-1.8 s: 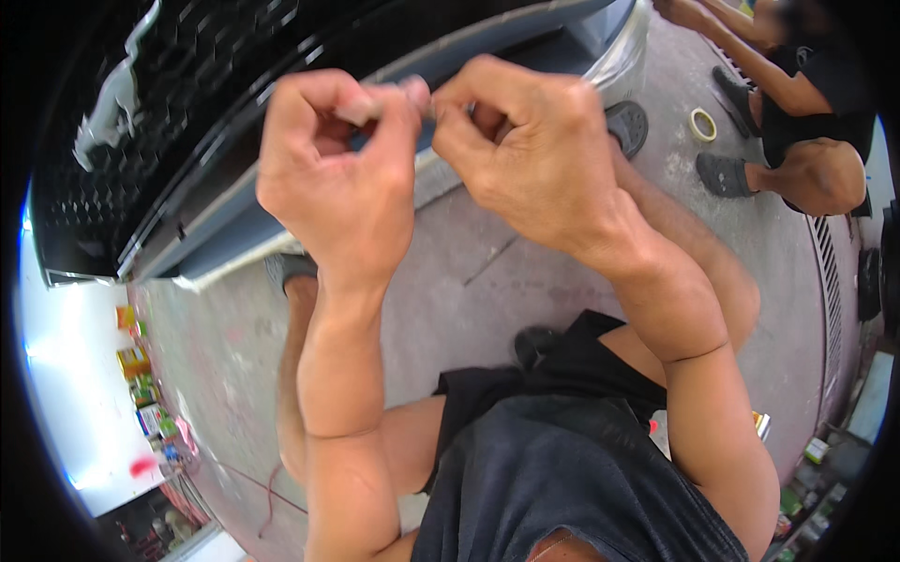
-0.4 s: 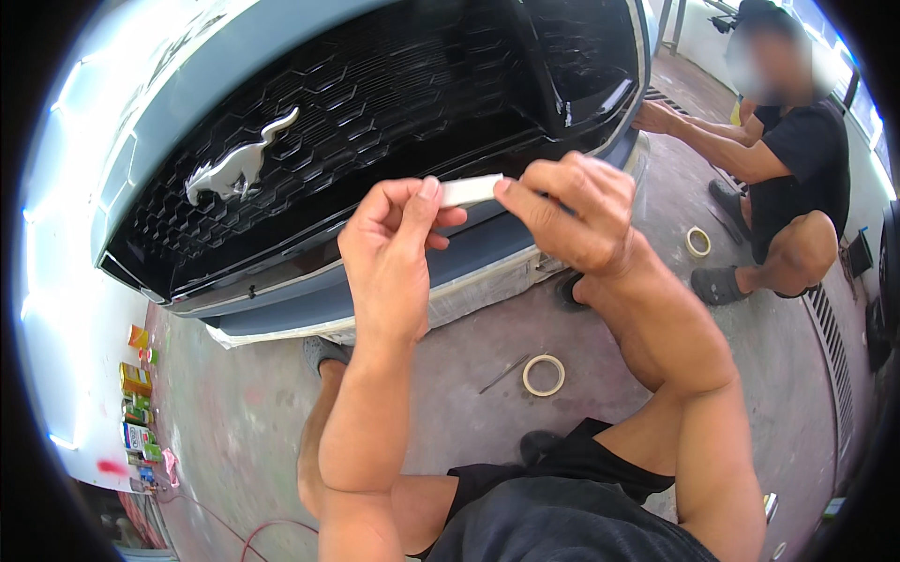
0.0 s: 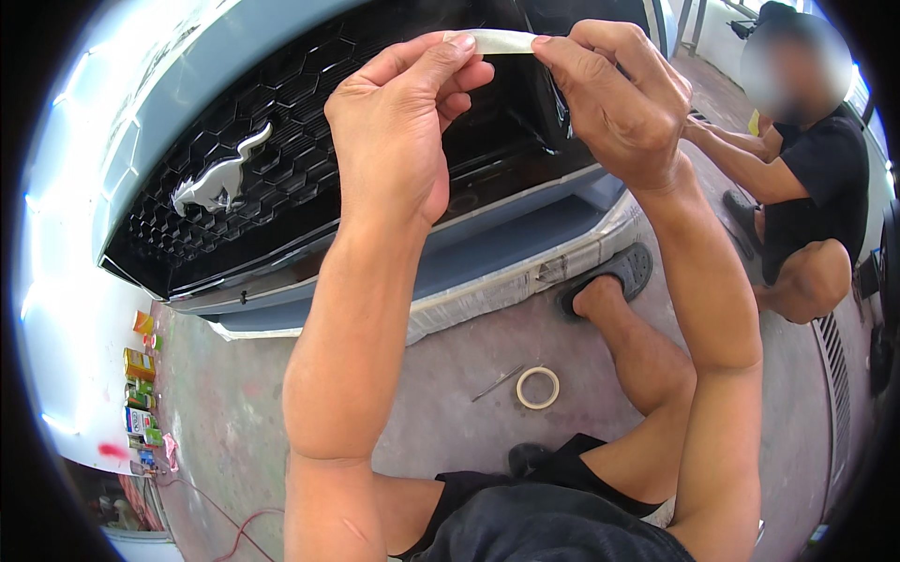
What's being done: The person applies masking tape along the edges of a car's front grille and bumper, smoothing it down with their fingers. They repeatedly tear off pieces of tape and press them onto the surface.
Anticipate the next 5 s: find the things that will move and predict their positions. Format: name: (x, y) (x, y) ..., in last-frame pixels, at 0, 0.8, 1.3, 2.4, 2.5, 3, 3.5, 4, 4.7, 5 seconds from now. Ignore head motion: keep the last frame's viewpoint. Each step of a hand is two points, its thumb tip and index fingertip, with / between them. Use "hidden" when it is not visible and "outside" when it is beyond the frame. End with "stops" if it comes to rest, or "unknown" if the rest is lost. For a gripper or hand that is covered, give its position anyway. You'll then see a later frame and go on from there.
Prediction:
strip of masking tape: (501, 41) outside outside outside outside outside outside outside outside outside
left hand: (465, 42)/(462, 39) outside/(407, 4) outside outside/(413, 2) outside/(413, 4) outside/(406, 1) outside/(406, 2) outside/(403, 5) outside/(416, 5) outside/(419, 1)
right hand: (555, 53)/(547, 41) outside outside outside outside outside outside outside outside outside

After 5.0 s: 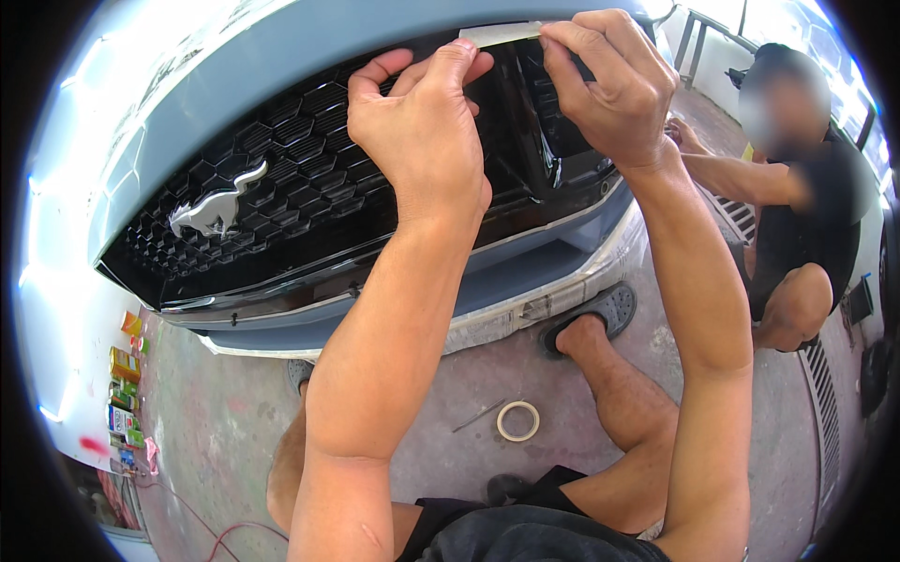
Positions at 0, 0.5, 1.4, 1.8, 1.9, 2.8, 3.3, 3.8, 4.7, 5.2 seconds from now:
right hand: (559, 37)/(562, 32) (553, 38)/(553, 31) (543, 36)/(543, 26) (549, 36)/(552, 30) (552, 35)/(556, 30) (538, 34)/(538, 26) (544, 34)/(542, 26) (545, 33)/(542, 24) (554, 31)/(560, 30) (553, 29)/(558, 30)

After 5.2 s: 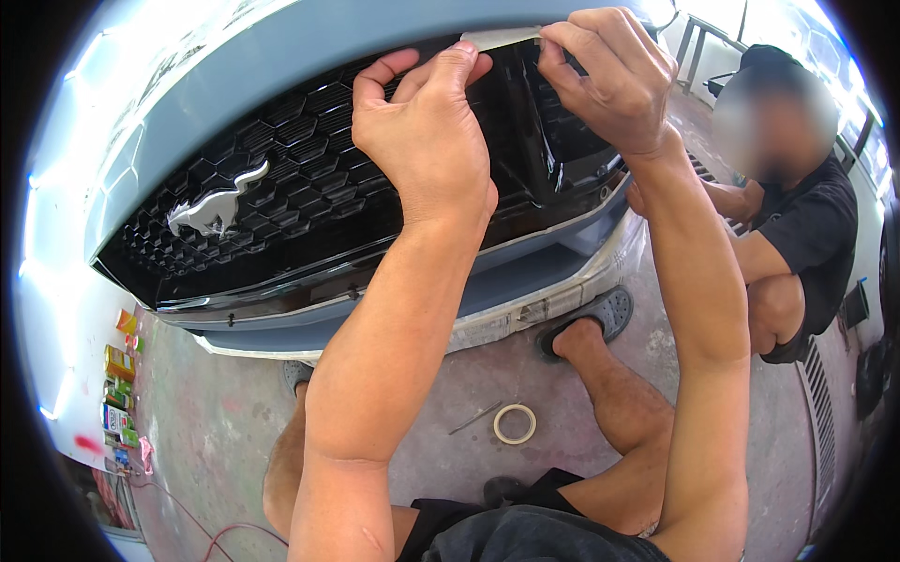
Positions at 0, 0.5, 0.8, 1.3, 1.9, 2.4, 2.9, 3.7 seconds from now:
strip of masking tape: (501, 37) (503, 37) (500, 38) (497, 37) (496, 37) (486, 37) (465, 40) hidden
left hand: (467, 45)/(415, 52) (465, 44)/(416, 52) (471, 45)/(415, 51) (467, 44)/(403, 56) (463, 48)/(401, 56) (467, 34)/(399, 49) (454, 38)/(387, 56) (350, 384)/(348, 381)
right hand: (562, 34)/(567, 35) (563, 36)/(567, 37) (558, 40)/(563, 38) (570, 47)/(559, 31) (613, 69)/(599, 54) (639, 156)/(633, 138) (635, 210)/(633, 192) (524, 394)/(525, 396)

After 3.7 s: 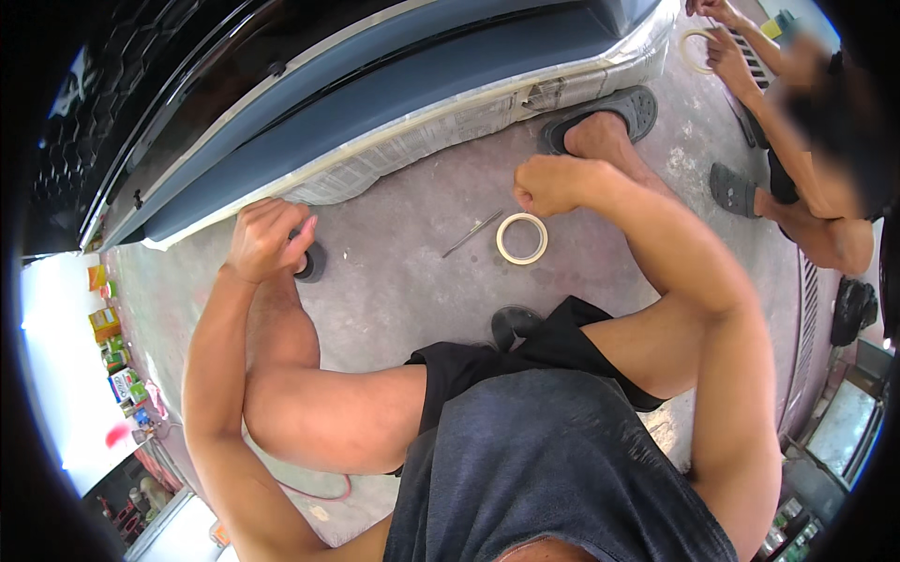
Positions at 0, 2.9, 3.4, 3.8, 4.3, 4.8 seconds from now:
left hand: (307, 220)/(303, 216) (264, 208)/(264, 200) (261, 210)/(261, 202) (257, 210)/(257, 204) stops

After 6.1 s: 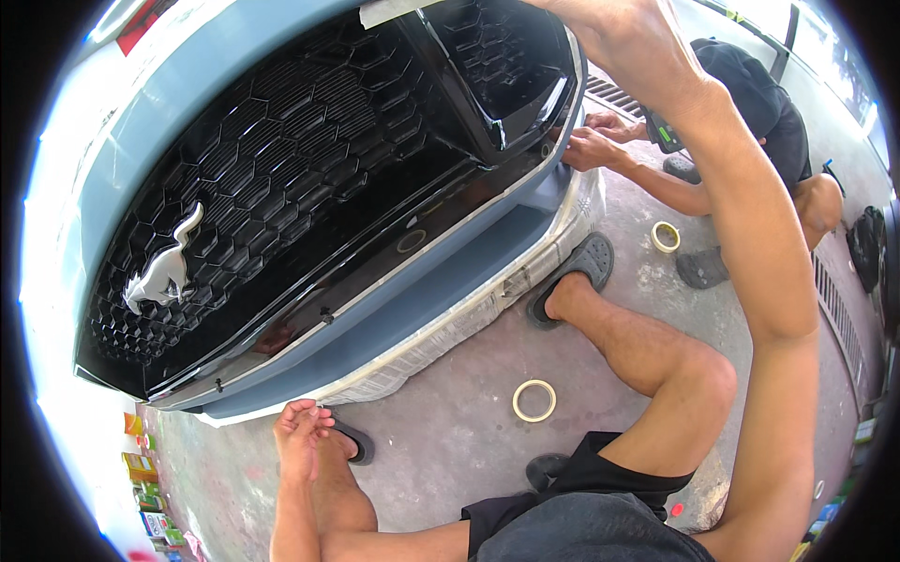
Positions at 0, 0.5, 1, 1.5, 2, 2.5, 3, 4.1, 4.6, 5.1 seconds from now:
roll of masking tape: (534, 400) (534, 400) (534, 400) (534, 400) (534, 400) (534, 400) (534, 400) (392, 406) (355, 403) (345, 421)
slim metal utility knife: hidden hidden hidden hidden hidden (544, 422) (512, 435) stops
left hand: (313, 408)/(312, 403) (314, 411)/(313, 404) (315, 410)/(314, 404) (314, 410)/(312, 403) (310, 412)/(309, 406) (303, 406)/(305, 397) (305, 406)/(306, 398) (360, 411)/(353, 386) (366, 407)/(362, 378) (347, 400)/(348, 381)
right hand: (557, 9)/outside outside outside outside (607, 133)/(584, 122) (537, 423)/(534, 416) (528, 380)/(537, 374) (413, 410)/(397, 346) (404, 412)/(387, 333) (409, 424)/(366, 363)

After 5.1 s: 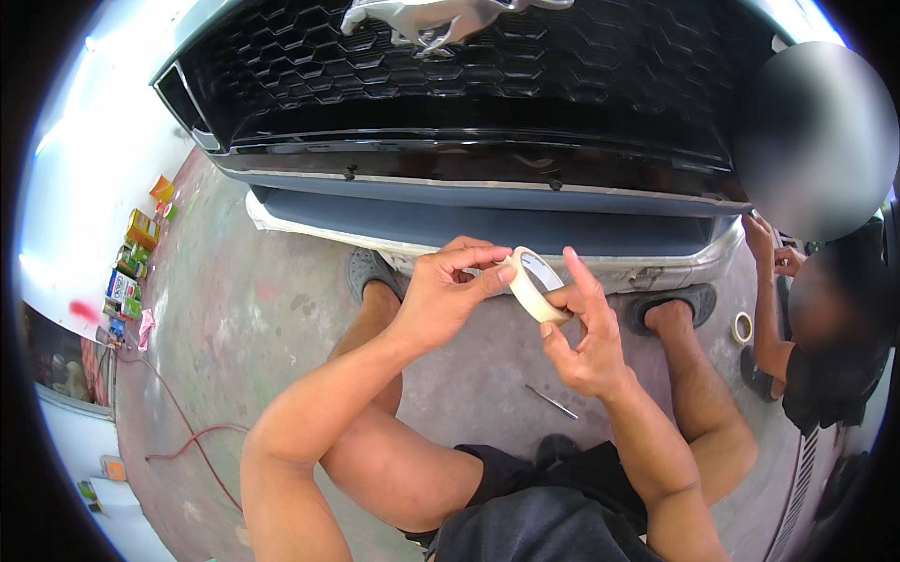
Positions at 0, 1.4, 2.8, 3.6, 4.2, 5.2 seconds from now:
roll of masking tape: (539, 285) (484, 343) (440, 333) (527, 396) (515, 387) (515, 387)
strip of masking tape: hidden hidden hidden (411, 214) (504, 277) (426, 270)
left hand: (506, 270)/(510, 254) (485, 292)/(464, 280) (453, 270)/(434, 247) (404, 229)/(389, 207) (506, 308)/(486, 275) (413, 284)/(398, 273)
right hand: (548, 329)/(568, 247) (492, 313)/(487, 321) (456, 277)/(456, 289) (498, 407)/(496, 384) (537, 277)/(533, 264) (465, 279)/(462, 279)

